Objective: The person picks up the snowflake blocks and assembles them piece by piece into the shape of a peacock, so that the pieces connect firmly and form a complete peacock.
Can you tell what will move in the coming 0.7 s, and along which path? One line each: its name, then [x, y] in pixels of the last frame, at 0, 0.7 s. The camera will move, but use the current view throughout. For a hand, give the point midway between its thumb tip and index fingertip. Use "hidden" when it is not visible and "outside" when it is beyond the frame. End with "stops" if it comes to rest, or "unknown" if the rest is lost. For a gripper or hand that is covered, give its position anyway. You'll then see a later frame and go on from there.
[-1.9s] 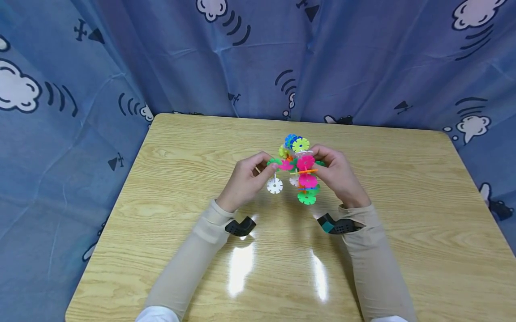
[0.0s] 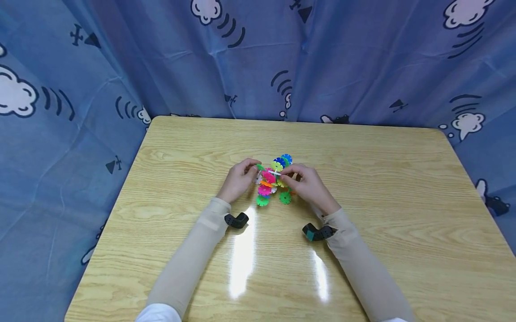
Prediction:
right hand: [288, 177] [291, 192]

